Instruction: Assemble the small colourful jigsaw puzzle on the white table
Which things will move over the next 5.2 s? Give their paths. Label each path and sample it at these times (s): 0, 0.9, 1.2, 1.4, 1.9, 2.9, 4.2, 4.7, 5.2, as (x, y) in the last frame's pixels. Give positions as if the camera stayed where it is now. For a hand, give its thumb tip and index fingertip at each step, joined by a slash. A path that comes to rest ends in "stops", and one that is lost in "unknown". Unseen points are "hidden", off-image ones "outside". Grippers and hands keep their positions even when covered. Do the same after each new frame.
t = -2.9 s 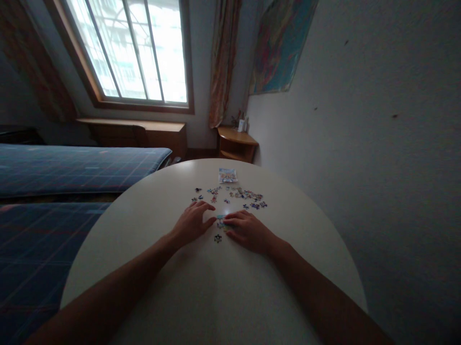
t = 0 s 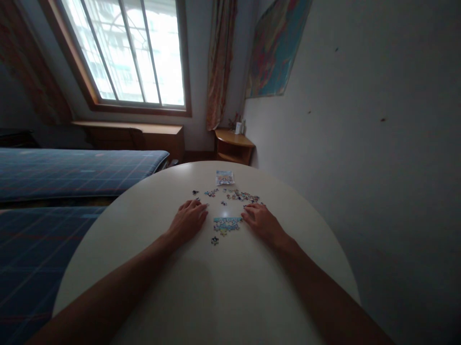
right hand: (243, 213)/(243, 209) (243, 214)/(242, 210) (243, 214)/(243, 210) (242, 214)/(242, 210) (232, 218)/(231, 211) (211, 229)/(210, 213) (257, 210)/(255, 204) (260, 203)/(257, 193) (241, 200)/(242, 193)

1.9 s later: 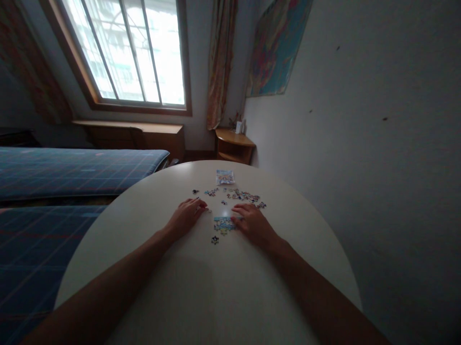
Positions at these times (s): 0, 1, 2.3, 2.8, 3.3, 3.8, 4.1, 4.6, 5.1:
small blue patterned jigsaw piece: hidden hidden hidden hidden hidden (236, 196) (237, 197) (237, 197) (225, 213)
left hand: (203, 208)/(206, 208) (207, 208)/(209, 210) (200, 209)/(202, 203) (201, 210)/(207, 205) (203, 210)/(210, 208) (204, 212)/(210, 209) (203, 212)/(210, 209) (204, 210)/(210, 209) (222, 215)/(226, 216)
right hand: (232, 217)/(231, 210) (211, 228)/(210, 213) (258, 210)/(255, 204) (261, 203)/(258, 193) (242, 199)/(243, 192) (235, 201)/(232, 191) (236, 202)/(235, 191) (237, 198)/(237, 199) (228, 216)/(228, 218)

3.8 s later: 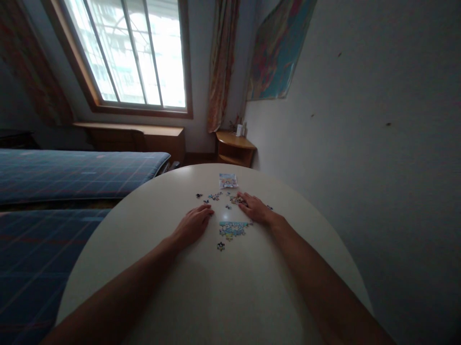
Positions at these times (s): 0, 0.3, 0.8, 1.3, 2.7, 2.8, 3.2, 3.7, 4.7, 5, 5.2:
small blue patterned jigsaw piece: (240, 200) (241, 201) (241, 202) (230, 218) (227, 220) (222, 221) (222, 225) stops
left hand: (208, 216)/(214, 214) (208, 216)/(214, 214) (208, 215)/(214, 213) (229, 221)/(232, 222) (221, 222)/(223, 220) (217, 222)/(220, 220) (217, 225)/(219, 224) stops
right hand: (239, 205)/(236, 195) (241, 207)/(239, 195) (241, 202)/(241, 203) (234, 222)/(234, 223) (234, 224)/(233, 219) (234, 226)/(231, 221) (233, 231)/(229, 227) (231, 234)/(225, 229) stops

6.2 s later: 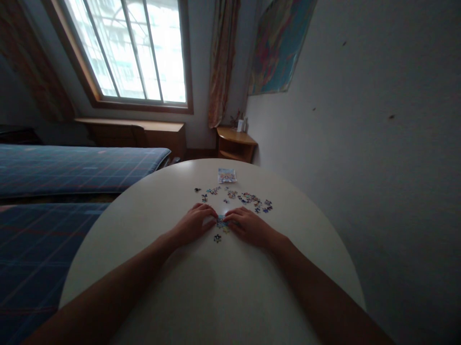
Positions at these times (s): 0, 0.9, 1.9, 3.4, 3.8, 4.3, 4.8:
left hand: (214, 221)/(218, 219) (202, 210)/(206, 209) (193, 205)/(193, 202) (209, 210)/(211, 208) stops
right hand: (229, 225)/(223, 223) (238, 215)/(232, 214) (271, 206)/(266, 205) (264, 203)/(261, 201) (252, 204)/(247, 201) (220, 203)/(223, 197) (228, 195)/(225, 192)

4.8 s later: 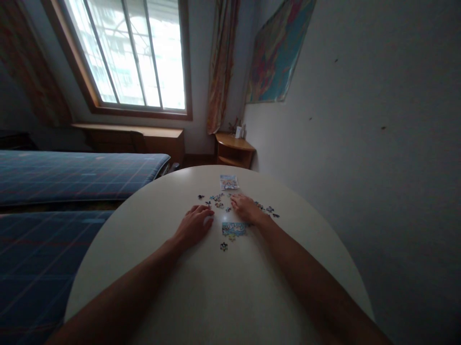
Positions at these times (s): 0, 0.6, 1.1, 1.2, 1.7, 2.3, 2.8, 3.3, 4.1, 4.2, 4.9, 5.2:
small pale multicoloured jigsaw piece: (233, 200) (234, 206) (237, 206) (241, 207) (250, 229) (250, 230) (250, 232) stops
left hand: (210, 219)/(214, 216) (217, 222)/(222, 218) (225, 238)/(235, 231) (226, 240)/(237, 232) (231, 249)/(244, 240) (232, 252)/(243, 240) stops
right hand: (231, 202)/(228, 199) (236, 210)/(233, 208) (239, 211)/(236, 208) (244, 210)/(240, 208) (252, 231)/(249, 230) (252, 232)/(247, 230) (250, 234)/(246, 229) (249, 235)/(246, 233) (255, 235)/(249, 230) (255, 236)/(250, 235) (257, 229)/(253, 225) (258, 229)/(256, 228)

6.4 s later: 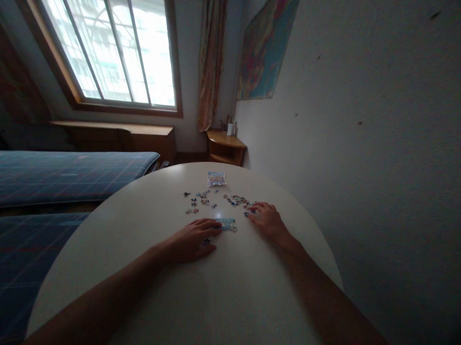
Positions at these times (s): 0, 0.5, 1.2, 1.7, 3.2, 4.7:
right hand: (250, 215)/(248, 209) (245, 219)/(244, 210) (245, 218)/(243, 210) (247, 209)/(245, 200) (243, 209)/(237, 204) (240, 213)/(235, 201)

